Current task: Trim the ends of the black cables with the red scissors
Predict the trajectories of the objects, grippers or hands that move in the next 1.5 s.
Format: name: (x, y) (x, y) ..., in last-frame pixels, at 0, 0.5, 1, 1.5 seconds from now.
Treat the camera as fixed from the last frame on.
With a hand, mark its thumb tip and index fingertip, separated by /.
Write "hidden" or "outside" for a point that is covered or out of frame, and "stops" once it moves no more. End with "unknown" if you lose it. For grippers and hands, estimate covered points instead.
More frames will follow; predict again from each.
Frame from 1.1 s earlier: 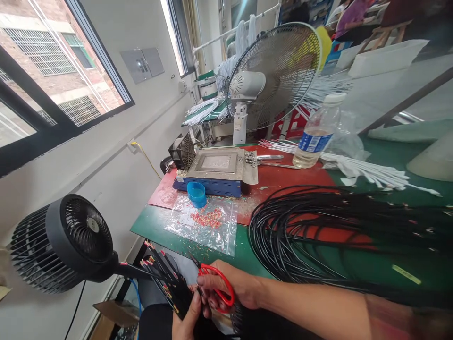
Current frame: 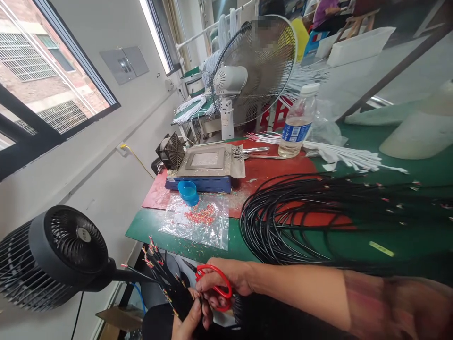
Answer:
left hand: (198, 299)/(200, 298) (196, 294)/(201, 302) (194, 289)/(197, 294) (194, 288)/(198, 292)

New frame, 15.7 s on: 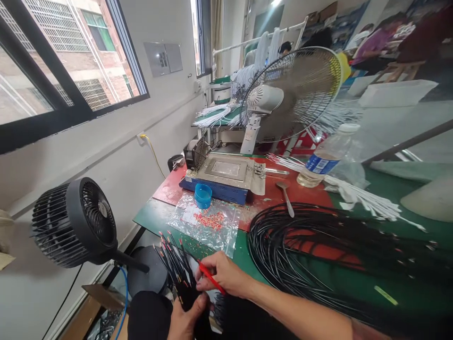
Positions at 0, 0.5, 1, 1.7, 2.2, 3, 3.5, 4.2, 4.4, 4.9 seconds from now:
red scissors: (208, 276) (217, 250) (215, 258) (211, 283) (212, 283) (215, 273) (217, 276) (215, 272) (216, 274) (215, 276)
bundle of black cables: hidden (162, 276) (173, 258) (158, 269) (164, 269) (173, 268) stops
single black cable: hidden (203, 290) (211, 295) (202, 302) (202, 303) (212, 306) hidden hidden hidden hidden
right hand: (197, 288)/(198, 283) (208, 262)/(213, 261) (206, 267)/(200, 265) (199, 297)/(218, 286) (200, 285)/(222, 280) (202, 274)/(211, 286) (203, 279)/(203, 287) (202, 273)/(208, 288) (203, 276)/(209, 290) (200, 271)/(207, 290)

